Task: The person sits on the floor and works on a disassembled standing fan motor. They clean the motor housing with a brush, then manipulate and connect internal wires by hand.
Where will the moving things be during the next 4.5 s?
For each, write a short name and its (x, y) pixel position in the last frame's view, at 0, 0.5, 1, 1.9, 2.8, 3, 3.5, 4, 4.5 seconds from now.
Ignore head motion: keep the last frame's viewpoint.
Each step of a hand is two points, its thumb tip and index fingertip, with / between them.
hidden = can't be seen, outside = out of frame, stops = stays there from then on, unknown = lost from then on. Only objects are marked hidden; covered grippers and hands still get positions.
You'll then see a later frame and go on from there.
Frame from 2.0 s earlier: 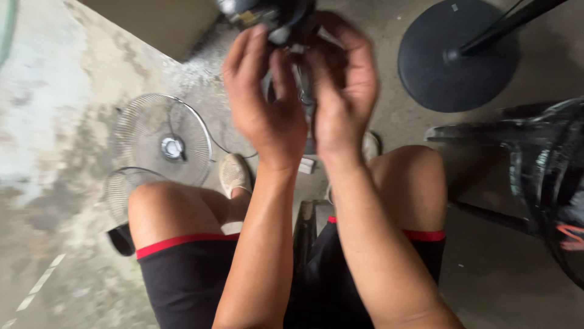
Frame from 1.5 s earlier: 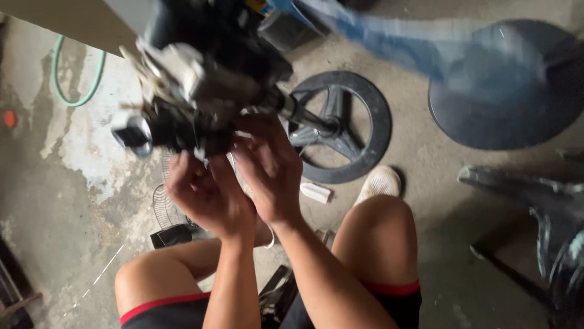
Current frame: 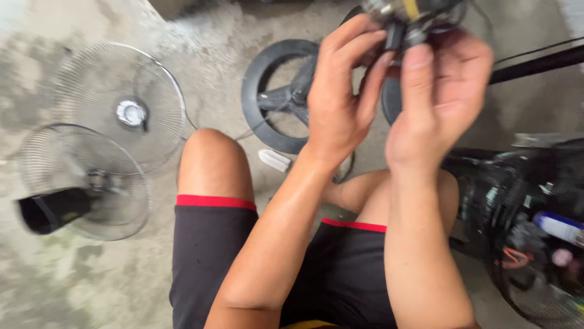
small black fan capacitor: (395, 37) (417, 45) (438, 50) (429, 76) (440, 52) (431, 60) (385, 19) (400, 29) (401, 35)
left hand: (383, 57)/(372, 38) (393, 74)/(383, 61) (407, 84)/(412, 56) (418, 95)/(402, 88) (410, 83)/(409, 60) (414, 85)/(398, 56) (380, 33)/(357, 10) (388, 59)/(374, 27) (399, 60)/(390, 22)
right hand: (417, 55)/(441, 40) (466, 55)/(468, 49) (482, 61)/(492, 52) (483, 73)/(478, 72) (473, 70)/(477, 61) (465, 66)/(469, 55) (422, 41)/(424, 32) (413, 47)/(440, 38) (427, 66)/(424, 48)

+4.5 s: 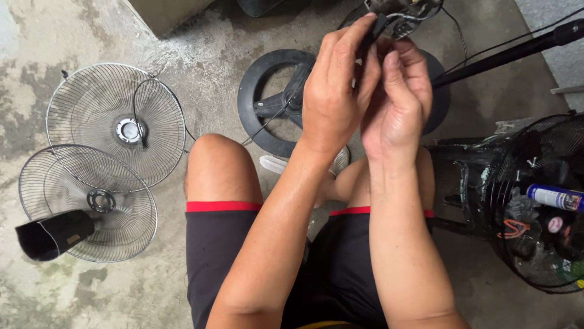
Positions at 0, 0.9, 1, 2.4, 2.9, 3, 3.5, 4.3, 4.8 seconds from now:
small black fan capacitor: (374, 31) (385, 24) (392, 27) (414, 27) (421, 28) (431, 17) (407, 16) (405, 20) (401, 16)
left hand: (375, 52)/(365, 19) (379, 47)/(368, 20) (383, 48)/(373, 21) (371, 3)/outside outside (404, 11)/outside (406, 28)/(390, 3) (395, 28)/(385, 5) (395, 26)/(378, 10)
right hand: (398, 56)/(394, 42) (396, 42)/(383, 33) (405, 47)/(397, 37) (407, 32)/(454, 18) (416, 32)/(458, 19) (418, 30)/(453, 27) (427, 29)/(447, 20) (431, 16)/(437, 5) (429, 9)/(434, 16)

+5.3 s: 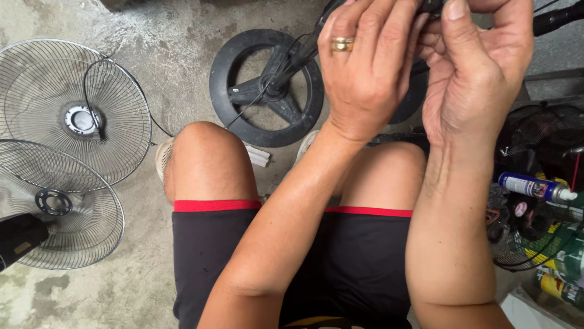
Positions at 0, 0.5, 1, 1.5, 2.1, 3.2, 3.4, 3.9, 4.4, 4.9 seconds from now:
small black fan capacitor: (431, 5) (417, 5) (408, 0) (408, 0) (396, 20) (427, 30) (432, 37) (403, 14) (413, 17) (409, 24)
left hand: (413, 20)/outside (409, 11)/outside (401, 15)/outside (392, 12)/outside (391, 44)/(372, 14) (441, 52)/(410, 44) (453, 66)/(414, 52) (390, 36)/(375, 27) (413, 31)/(401, 13) (405, 47)/(387, 28)
right hand: (456, 3)/(464, 14) (445, 12)/(452, 3) (431, 11)/outside (430, 14)/outside (429, 55)/(433, 32) (437, 94)/(426, 79) (435, 84)/(416, 84) (419, 106)/(416, 96) (408, 111)/(406, 103) (416, 107)/(412, 100)

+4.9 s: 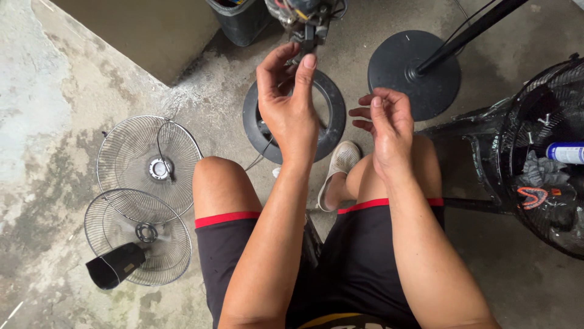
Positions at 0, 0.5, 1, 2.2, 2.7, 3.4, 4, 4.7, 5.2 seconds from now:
left hand: (310, 58)/(295, 47) (315, 53)/(294, 41) (285, 74)/(266, 28) (309, 104)/(296, 89) (312, 85)/(298, 71) (307, 38)/(290, 19) (293, 39)/(269, 22) (284, 38)/(261, 37) (296, 44)/(281, 48)
right hand: (376, 100)/(375, 94) (373, 98)/(371, 93) (336, 77)/(359, 59) (328, 89)/(337, 67) (333, 82)/(340, 61) (312, 23)/(344, 6) (310, 23)/outside (325, 19)/outside unknown

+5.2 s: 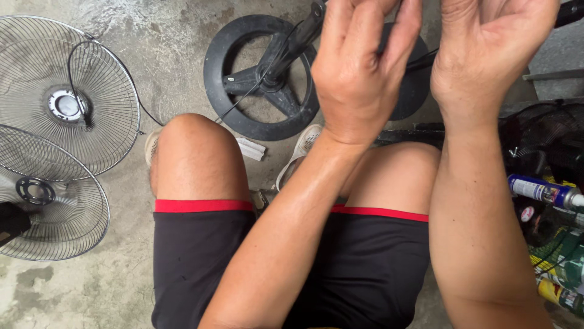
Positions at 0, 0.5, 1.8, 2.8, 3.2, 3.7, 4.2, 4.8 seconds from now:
small black fan capacitor: hidden hidden hidden (484, 3) outside hidden hidden hidden
left hand: (415, 3)/(396, 1) (407, 1)/outside outside (490, 42)/(474, 23) (465, 22)/(453, 4) (434, 6)/(425, 5) outside outside

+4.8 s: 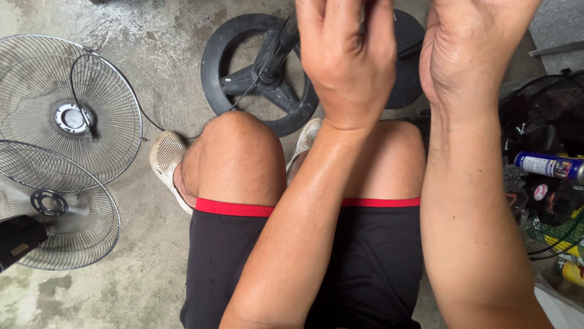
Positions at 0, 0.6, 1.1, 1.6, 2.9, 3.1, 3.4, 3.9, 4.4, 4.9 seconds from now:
small black fan capacitor: hidden hidden (438, 1) (452, 13) (432, 17) (427, 20) (430, 11) (479, 30) (464, 40) (468, 45)
left hand: outside (376, 15)/outside (403, 6)/outside (434, 8)/outside (413, 25)/outside (408, 29)/(421, 0) (418, 9)/outside (405, 37)/(393, 12) (431, 34)/(417, 22) (452, 14)/(431, 17)
right hand: outside outside (437, 13)/(452, 3) (444, 22)/(467, 16) (425, 31)/(442, 29) (418, 29)/(438, 29) (426, 20)/(445, 24) (457, 44)/(475, 39) (452, 47)/(480, 28) (464, 52)/(470, 45)

